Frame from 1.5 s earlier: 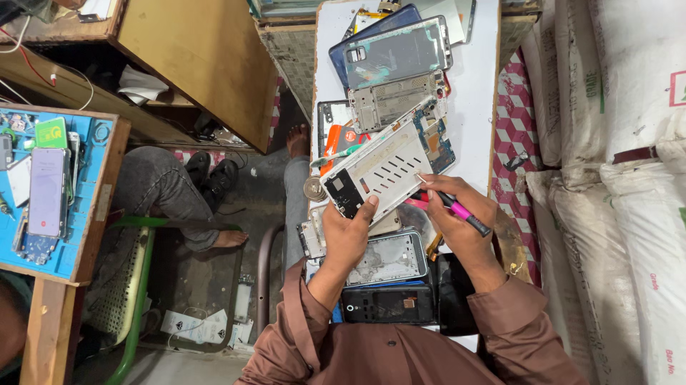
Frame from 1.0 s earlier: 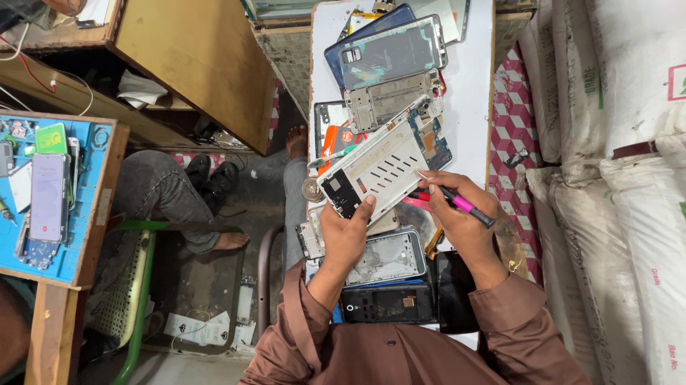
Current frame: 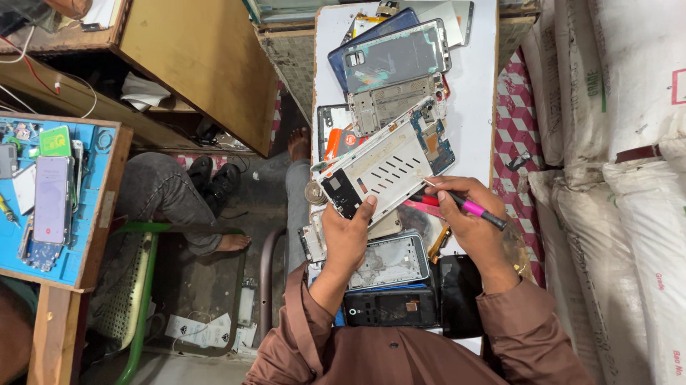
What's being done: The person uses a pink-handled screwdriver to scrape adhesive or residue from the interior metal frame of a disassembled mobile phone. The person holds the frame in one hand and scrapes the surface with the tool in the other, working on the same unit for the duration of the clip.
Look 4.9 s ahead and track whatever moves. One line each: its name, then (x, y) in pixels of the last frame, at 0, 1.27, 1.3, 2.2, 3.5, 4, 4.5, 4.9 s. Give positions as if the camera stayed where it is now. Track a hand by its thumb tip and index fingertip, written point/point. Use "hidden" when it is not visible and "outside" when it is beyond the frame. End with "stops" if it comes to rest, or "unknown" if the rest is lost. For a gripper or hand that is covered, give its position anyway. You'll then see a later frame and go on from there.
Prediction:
right hand: (441, 194)/(437, 187) (431, 191)/(429, 177) (431, 191)/(429, 176) (437, 192)/(435, 183) stops

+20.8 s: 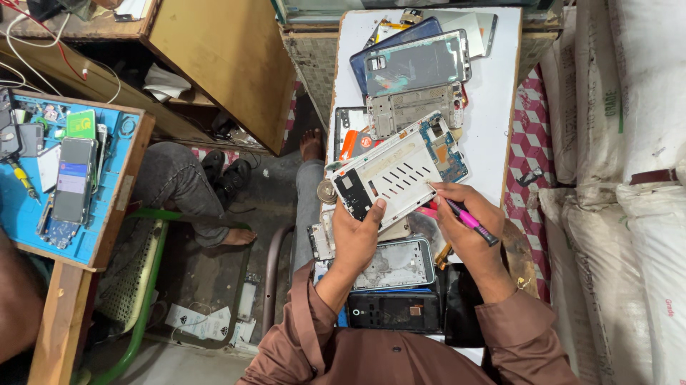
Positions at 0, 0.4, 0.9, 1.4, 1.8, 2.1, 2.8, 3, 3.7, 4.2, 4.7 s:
pink-handled screwdriver: (464, 215) (464, 222) (463, 217) (464, 218) (465, 219) (463, 217) (461, 220) (461, 219) (453, 214) (456, 213) (478, 208)
right hand: (437, 201)/(438, 192) (437, 203)/(441, 198) (436, 202)/(438, 194) (434, 204)/(436, 195) (436, 202)/(436, 194) (436, 201)/(436, 193) (431, 204)/(432, 196) (432, 202)/(433, 194) (426, 199)/(426, 192) (431, 197)/(433, 186) (452, 195)/(454, 181)

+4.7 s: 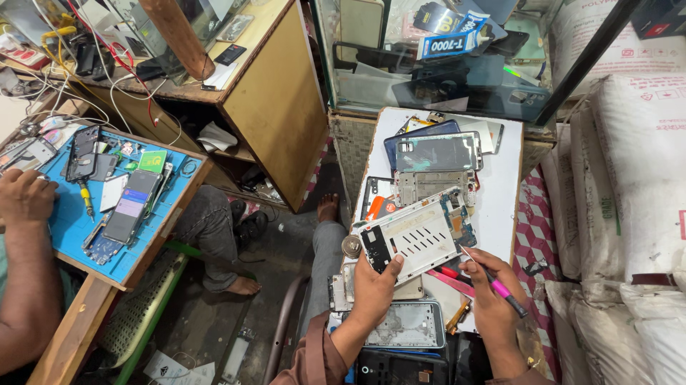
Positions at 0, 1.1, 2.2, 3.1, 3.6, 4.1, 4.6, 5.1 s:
white phone frame with circuit board: (417, 235) (420, 239) (437, 248) (424, 241) stops
pink-handled screwdriver: (494, 282) (508, 285) (506, 287) (519, 300) (490, 292) stops
left hand: (401, 257)/(393, 239) (398, 259)/(392, 244) (416, 275)/(415, 263) (405, 267)/(399, 255) (406, 267)/(401, 256) (406, 264)/(392, 247) stops
right hand: (471, 266)/(472, 254) (498, 264)/(494, 241) (486, 263)/(491, 250) (530, 284)/(497, 260) (469, 275)/(473, 266) stops

